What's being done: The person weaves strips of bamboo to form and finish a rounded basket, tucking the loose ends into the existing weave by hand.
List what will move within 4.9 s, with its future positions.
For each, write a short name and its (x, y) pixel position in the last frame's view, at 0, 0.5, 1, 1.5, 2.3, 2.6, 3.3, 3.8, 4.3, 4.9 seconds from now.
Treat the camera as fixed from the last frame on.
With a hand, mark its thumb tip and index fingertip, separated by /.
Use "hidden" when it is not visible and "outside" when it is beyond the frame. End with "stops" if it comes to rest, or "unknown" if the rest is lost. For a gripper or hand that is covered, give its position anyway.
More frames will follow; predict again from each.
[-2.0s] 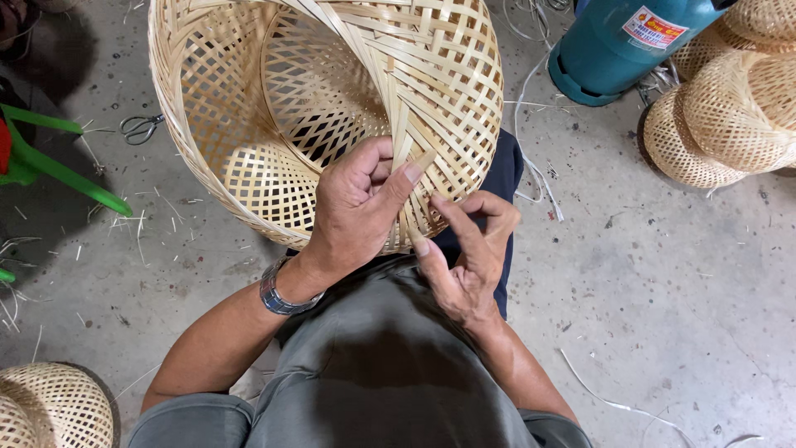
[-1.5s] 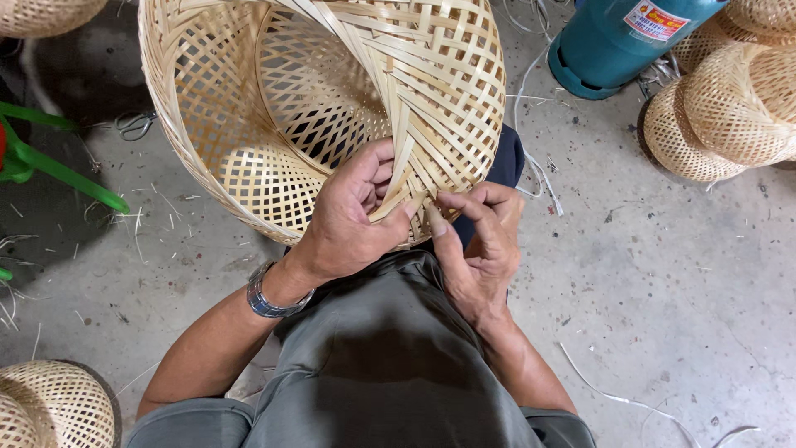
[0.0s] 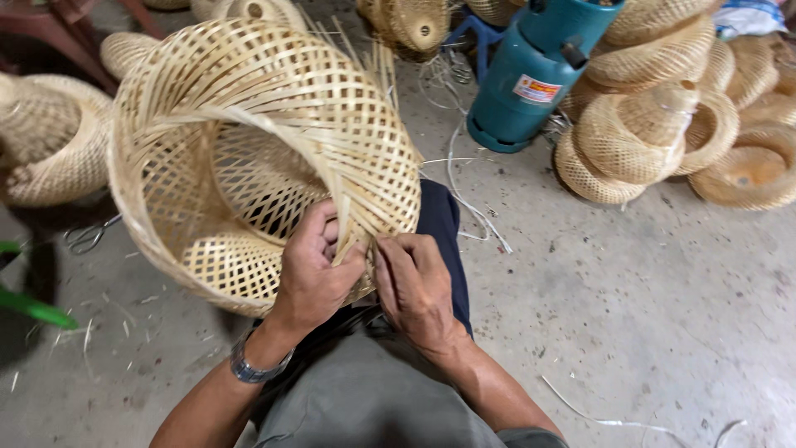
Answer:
large round woven bamboo basket: (265, 164) (272, 169) (273, 168) (271, 173) (274, 173) (283, 174) (268, 161) (260, 159) (226, 161) (231, 165)
left hand: (365, 244)/(358, 207) (359, 241)/(356, 199) (356, 236)/(353, 202) (354, 227)/(350, 199) (356, 217)/(359, 200) (374, 232)/(374, 213) (361, 255)/(354, 220) (360, 254)/(360, 213) (351, 235)/(346, 201) (352, 232)/(350, 199)
right hand: (377, 255)/(380, 235) (378, 266)/(380, 240) (369, 270)/(374, 247) (365, 283)/(380, 244) (369, 286)/(381, 248) (417, 255)/(443, 190) (377, 272)/(374, 222) (382, 272)/(376, 221) (380, 251)/(402, 206) (372, 258)/(368, 235)

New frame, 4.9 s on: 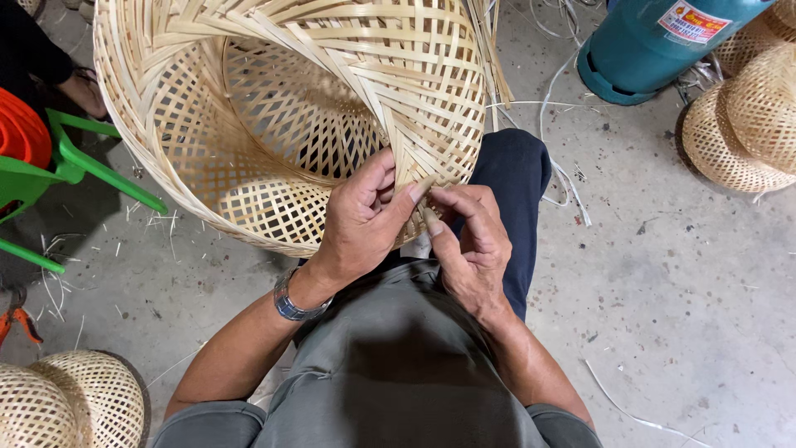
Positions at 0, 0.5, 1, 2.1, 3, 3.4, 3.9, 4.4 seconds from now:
large round woven bamboo basket: (291, 90) (290, 94) (299, 98) (308, 95) (342, 93) (352, 100) (330, 118) (308, 110)
left hand: (417, 188)/(421, 149) (406, 198)/(419, 147) (413, 201)/(425, 147) (416, 203)/(424, 151) (431, 199)/(442, 161) (439, 203)/(447, 155) (436, 193)/(456, 167) (436, 189)/(453, 170)
right hand: (434, 221)/(435, 194) (431, 220)/(437, 189) (427, 213)/(438, 191) (434, 214)/(437, 190) (449, 209)/(455, 182) (459, 208)/(465, 178) (453, 206)/(454, 176) (445, 206)/(447, 179)

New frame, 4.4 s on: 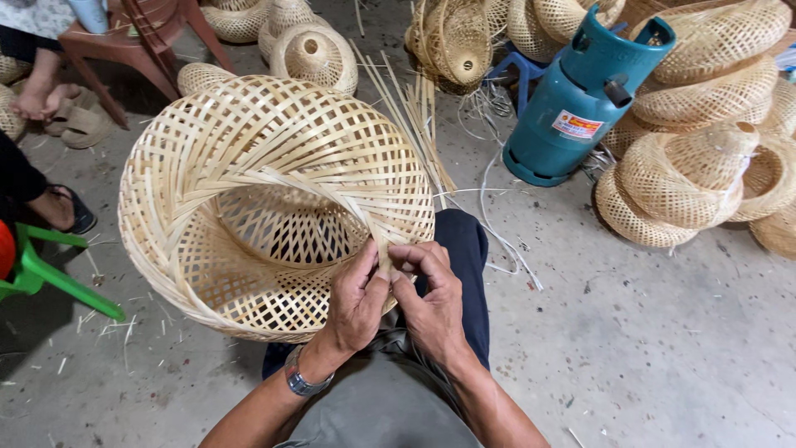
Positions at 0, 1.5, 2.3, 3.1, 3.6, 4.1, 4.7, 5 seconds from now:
large round woven bamboo basket: (277, 208) (270, 191) (315, 209) stops
left hand: (384, 262)/(396, 246) (367, 240)/(375, 261) (365, 252)/(385, 254) (375, 274)/(394, 246) (373, 270)/(395, 244) (374, 268)/(386, 227) (384, 268)/(387, 245) (387, 268)/(388, 239)
right hand: (395, 276)/(394, 254) (385, 273)/(385, 254) (402, 257)/(424, 190) (396, 260)/(428, 192) (395, 272)/(414, 212) (395, 270)/(416, 216) (401, 289)/(407, 264) (407, 284)/(417, 261)

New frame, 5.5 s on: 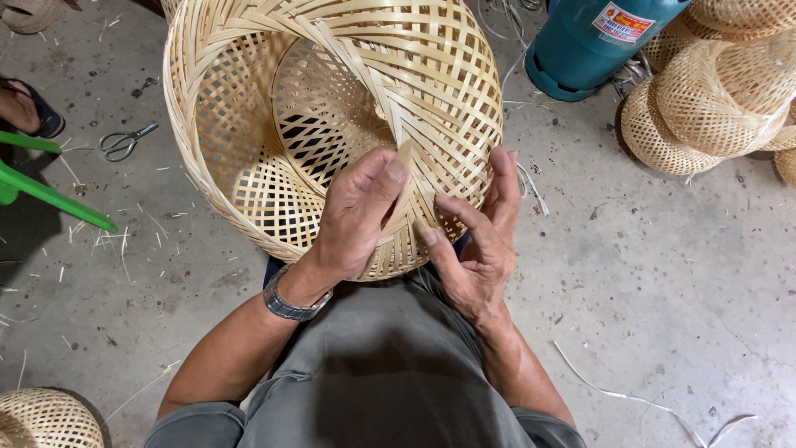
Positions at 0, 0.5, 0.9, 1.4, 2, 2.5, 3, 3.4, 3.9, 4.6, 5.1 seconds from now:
large round woven bamboo basket: (332, 124) (332, 129) (332, 129) (331, 128) (331, 128) (358, 144) (344, 141) (345, 138) (340, 131) (338, 124) (340, 123)
left hand: (399, 172)/(415, 189) (410, 174)/(431, 163) (412, 179)/(433, 164) (419, 197)/(434, 167) (416, 205)/(429, 172) (424, 223)/(440, 187) (404, 208)/(429, 167) (431, 220)/(438, 196) (440, 225)/(451, 192) (436, 228)/(439, 204) (438, 221)/(449, 188)
right hand: (422, 228)/(434, 204) (420, 225)/(431, 202) (423, 226)/(431, 203) (419, 227)/(429, 206) (443, 227)/(441, 208) (454, 238)/(443, 210) (440, 220)/(496, 139) (451, 211)/(504, 131) (458, 217)/(505, 131) (460, 225)/(508, 137) (462, 222)/(485, 180)

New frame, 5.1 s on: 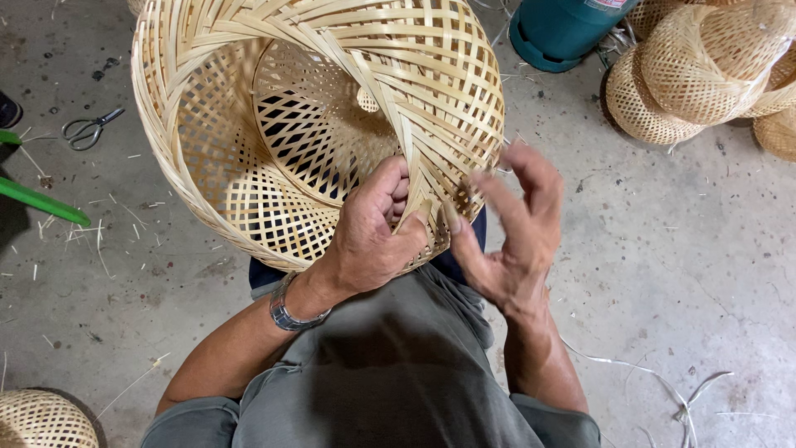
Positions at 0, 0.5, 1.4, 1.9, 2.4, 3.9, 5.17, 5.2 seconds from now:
left hand: (427, 212)/(436, 178) (418, 207)/(435, 186) (420, 184)/(434, 185) (418, 183)/(414, 207) (412, 184)/(418, 205) (411, 185)/(427, 191) (418, 192)/(419, 207) (418, 191)/(419, 206)
right hand: (451, 213)/(474, 169) (433, 238)/(443, 204) (427, 233)/(436, 204) (429, 236)/(433, 201) (427, 240)/(438, 204) (424, 239)/(431, 202) (435, 229)/(440, 198) (438, 228)/(445, 197)

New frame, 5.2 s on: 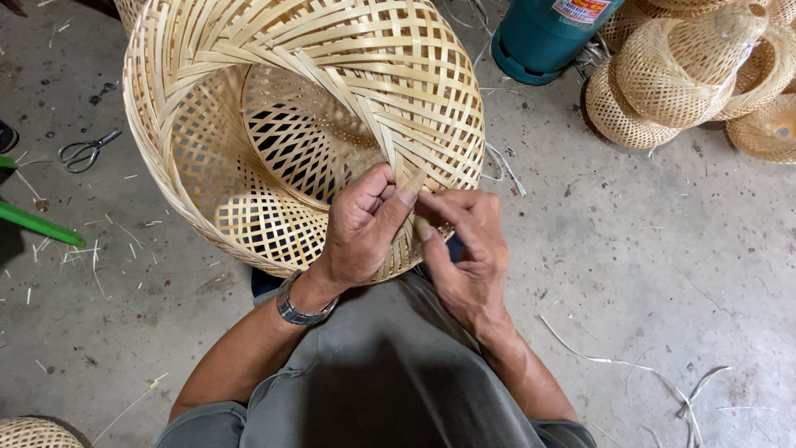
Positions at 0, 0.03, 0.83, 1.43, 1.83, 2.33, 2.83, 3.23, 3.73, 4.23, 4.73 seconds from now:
large round woven bamboo basket: (305, 124) (305, 125) (281, 80) (287, 81) (285, 93) (282, 87) (282, 92) (275, 96) (265, 94) (264, 99) (269, 102)
left hand: (407, 191)/(409, 206) (407, 190)/(409, 205) (407, 181)/(392, 187) (394, 199)/(391, 181) (388, 185)/(390, 158) (389, 179)/(391, 155) (395, 176)/(396, 154) (376, 137)/(388, 120) (368, 147)/(387, 139) (376, 170)/(382, 134) (384, 172)/(387, 135)
right hand: (425, 227)/(428, 196) (428, 225)/(433, 195) (408, 226)/(429, 194) (405, 216)/(446, 130) (388, 218)/(428, 142) (386, 221)/(413, 191) (389, 222)/(414, 192) (387, 225)/(408, 199) (380, 217)/(403, 186) (383, 219)/(408, 190) (390, 220)/(415, 191)

